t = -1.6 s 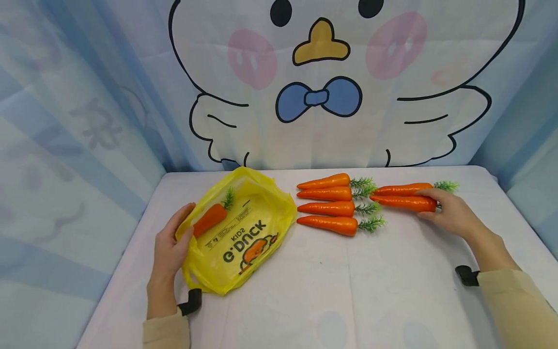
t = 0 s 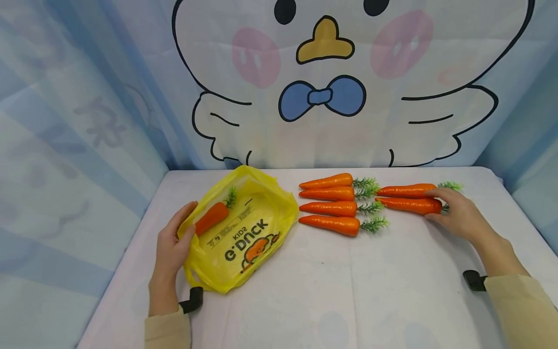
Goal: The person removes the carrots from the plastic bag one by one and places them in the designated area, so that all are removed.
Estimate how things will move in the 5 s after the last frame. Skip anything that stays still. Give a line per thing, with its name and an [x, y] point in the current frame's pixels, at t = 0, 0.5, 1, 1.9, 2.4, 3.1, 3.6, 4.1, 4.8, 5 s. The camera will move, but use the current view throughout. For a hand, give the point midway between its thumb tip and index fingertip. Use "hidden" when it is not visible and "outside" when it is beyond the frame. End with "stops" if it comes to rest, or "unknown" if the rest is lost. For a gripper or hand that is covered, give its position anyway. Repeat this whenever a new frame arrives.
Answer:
right hand: [427, 205] [423, 206] [418, 203] [390, 194] [362, 193] [320, 195] [296, 201] [270, 207] [241, 210] [235, 210]

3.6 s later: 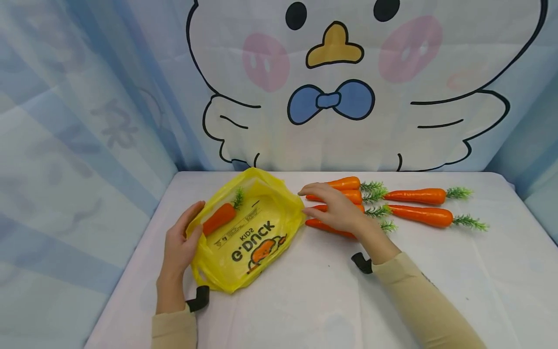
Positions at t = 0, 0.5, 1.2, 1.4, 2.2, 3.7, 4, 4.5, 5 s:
right hand: [303, 203] [277, 209] [249, 211] [242, 211] [231, 212] [223, 216] [224, 218] [229, 221] [234, 221]

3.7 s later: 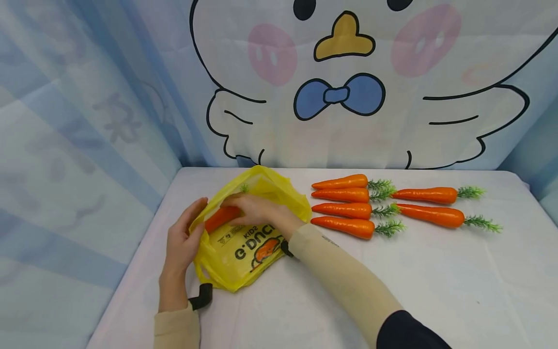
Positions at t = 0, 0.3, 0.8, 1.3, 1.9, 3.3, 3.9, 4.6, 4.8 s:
orange toy carrot: [221, 217] [222, 218] [224, 222] [227, 223] [231, 221] [247, 221] [259, 215] [302, 201] [316, 202]
right hand: [227, 214] [228, 215] [233, 219] [238, 219] [242, 217] [257, 218] [269, 212] [309, 202] [321, 201]

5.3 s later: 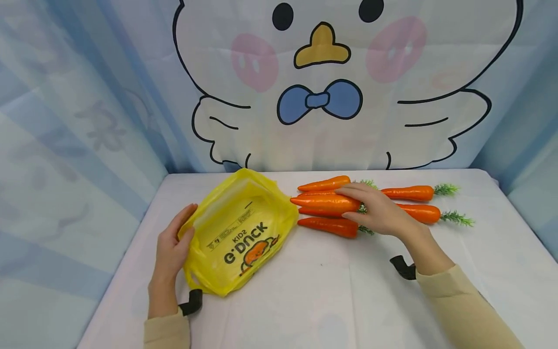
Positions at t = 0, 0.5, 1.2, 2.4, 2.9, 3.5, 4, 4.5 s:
orange toy carrot: [334, 203] [362, 205] [400, 210] [410, 226] [409, 229] [413, 229] stops
right hand: [341, 203] [368, 206] [403, 212] [415, 227] [412, 229] [418, 229] [418, 224] unknown

